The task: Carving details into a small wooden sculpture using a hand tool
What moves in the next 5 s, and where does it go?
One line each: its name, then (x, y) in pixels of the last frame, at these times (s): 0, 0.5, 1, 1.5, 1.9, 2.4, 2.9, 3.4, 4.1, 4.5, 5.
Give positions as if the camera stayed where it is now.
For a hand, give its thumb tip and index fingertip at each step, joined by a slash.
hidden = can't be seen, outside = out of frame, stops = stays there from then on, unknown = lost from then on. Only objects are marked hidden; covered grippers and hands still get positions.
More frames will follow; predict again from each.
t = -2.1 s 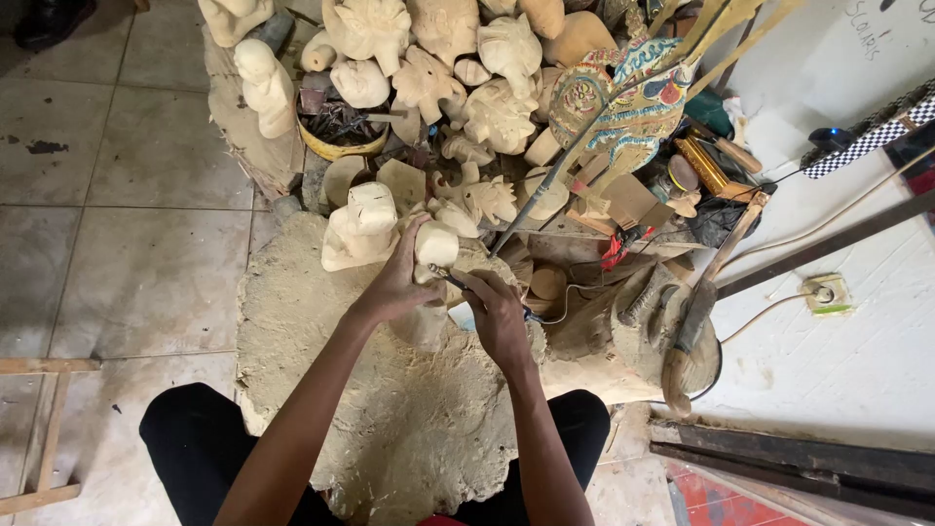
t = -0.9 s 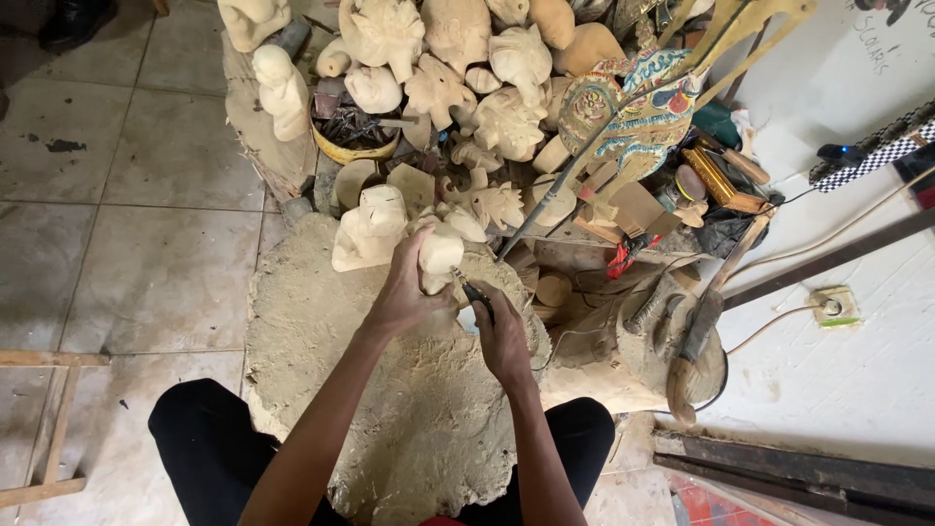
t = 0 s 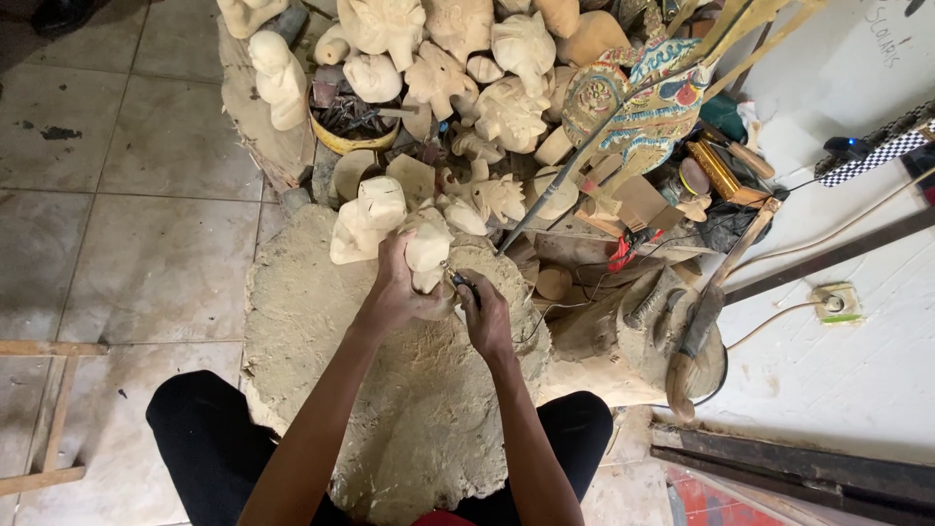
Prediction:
left hand: (441, 294)/(414, 227) (442, 293)/(416, 228) (443, 291)/(416, 226) (450, 291)/(421, 228) (443, 299)/(423, 229) (447, 304)/(425, 233) (445, 294)/(422, 231) (448, 296)/(423, 230) (441, 294)/(416, 229) (450, 299)/(419, 226) (460, 309)/(423, 230)
right hand: (463, 285)/(459, 271) (461, 285)/(458, 273) (461, 285)/(458, 277) (459, 286)/(457, 277) (454, 292)/(451, 281) (454, 297)/(451, 289) (463, 287)/(460, 279) (463, 286)/(463, 282) (462, 286)/(459, 279) (453, 292)/(449, 283) (452, 297)/(449, 289)

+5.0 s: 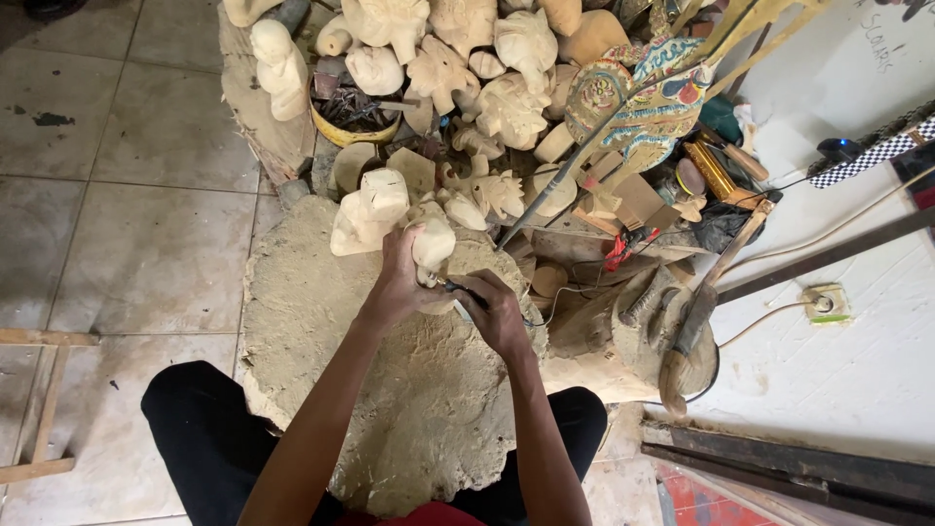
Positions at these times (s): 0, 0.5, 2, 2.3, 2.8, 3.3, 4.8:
black corded rotary carving tool: (462, 289) (461, 291) (473, 284) (477, 284) (477, 291) (478, 288) (482, 280)
left hand: (460, 303)/(425, 224) (457, 304)/(428, 225) (442, 294)/(419, 220) (453, 300)/(419, 226) (455, 306)/(433, 252) (457, 275)/(453, 238) (472, 224)/(452, 185)
right hand: (454, 290)/(450, 282) (451, 292)/(448, 281) (471, 282)/(465, 277) (475, 284)/(470, 275) (477, 293)/(475, 283) (479, 294)/(478, 283) (481, 281)/(484, 276)

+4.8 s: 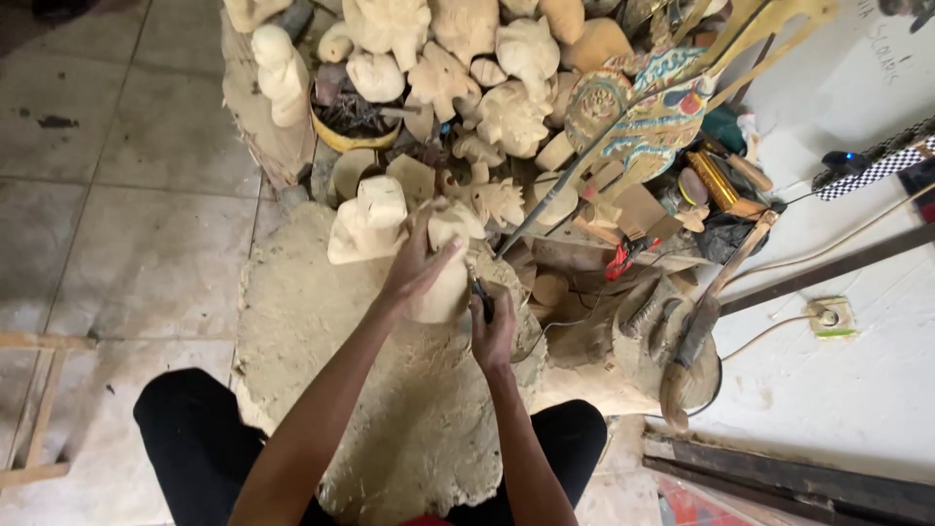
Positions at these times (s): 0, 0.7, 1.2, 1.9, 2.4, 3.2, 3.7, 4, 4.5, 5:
left hand: (469, 235)/(450, 195) (452, 226)/(448, 205) (448, 220)/(447, 200) (447, 223)/(445, 203) stops
right hand: (478, 292)/(482, 286) (474, 292)/(477, 285) (473, 293)/(476, 287) (470, 291)/(472, 285) (467, 294)/(470, 284) (464, 297)/(464, 286) (462, 294)/(461, 280) (457, 294)/(453, 280) (464, 301)/(463, 291) (474, 297)/(475, 289)

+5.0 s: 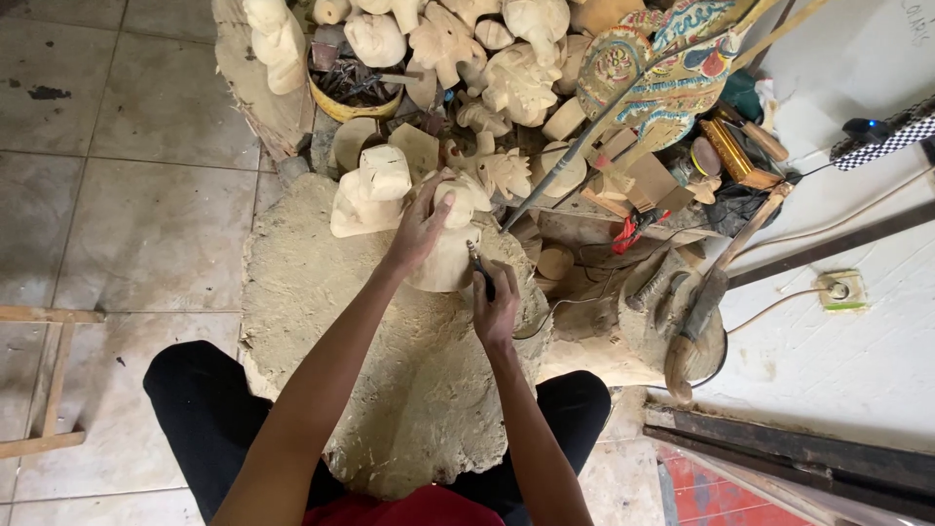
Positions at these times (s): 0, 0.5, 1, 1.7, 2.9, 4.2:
small pale wooden figurine: (447, 244) (450, 243) (448, 244) (447, 247) (460, 229) (462, 226)
left hand: (448, 197)/(450, 178) (448, 195)/(452, 177) (448, 197)/(452, 181) (452, 206)/(456, 183) (447, 278)/(462, 206) (453, 282)/(448, 204)

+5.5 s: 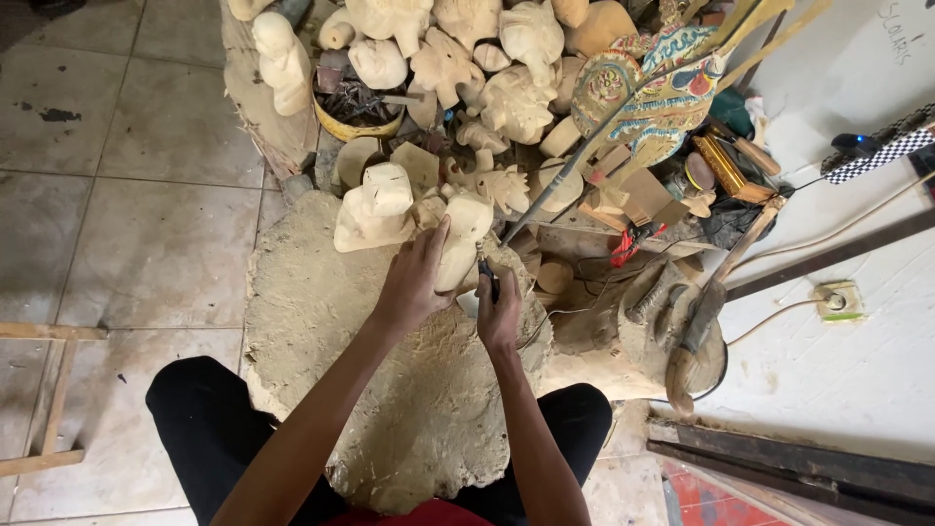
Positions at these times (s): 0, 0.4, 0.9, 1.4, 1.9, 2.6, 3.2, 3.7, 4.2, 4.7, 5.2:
small pale wooden figurine: (459, 245) (457, 243) (457, 243) (455, 241) (455, 242) (445, 239) stops
black corded rotary carving tool: (488, 273) (486, 273) (477, 277) (470, 280) (469, 277) (471, 277) (487, 275) (477, 277) stops
left hand: (450, 295)/(448, 217) (447, 293)/(445, 212) (449, 298)/(447, 216) (452, 294)/(445, 214) (451, 287)/(444, 211) (446, 285)/(426, 200) (454, 291)/(422, 216) (459, 279)/(427, 218) stops
right hand: (487, 274)/(487, 263) (485, 276)/(488, 263) (474, 280)/(477, 267) (470, 283)/(472, 270) (465, 281)/(468, 269) (465, 279)/(472, 274) (483, 275)/(490, 262) (473, 279)/(478, 267) stops

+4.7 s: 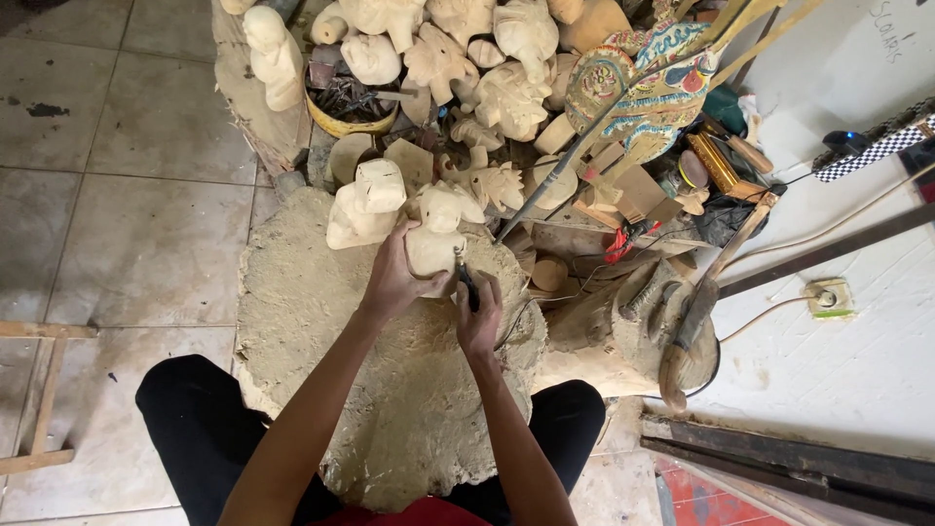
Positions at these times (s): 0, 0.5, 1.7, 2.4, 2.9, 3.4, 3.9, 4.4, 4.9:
black corded rotary carving tool: (466, 279) (469, 275) (462, 279) (466, 276) (463, 273) (461, 271) (463, 274) (476, 267) (477, 261)
right hand: (461, 282)/(467, 271) (466, 278)/(471, 269) (457, 283)/(462, 273) (461, 279)/(467, 267) (457, 277)/(461, 265) (457, 275)/(462, 263) (461, 280)/(464, 265) (470, 269)/(473, 256) (472, 261)/(475, 248)

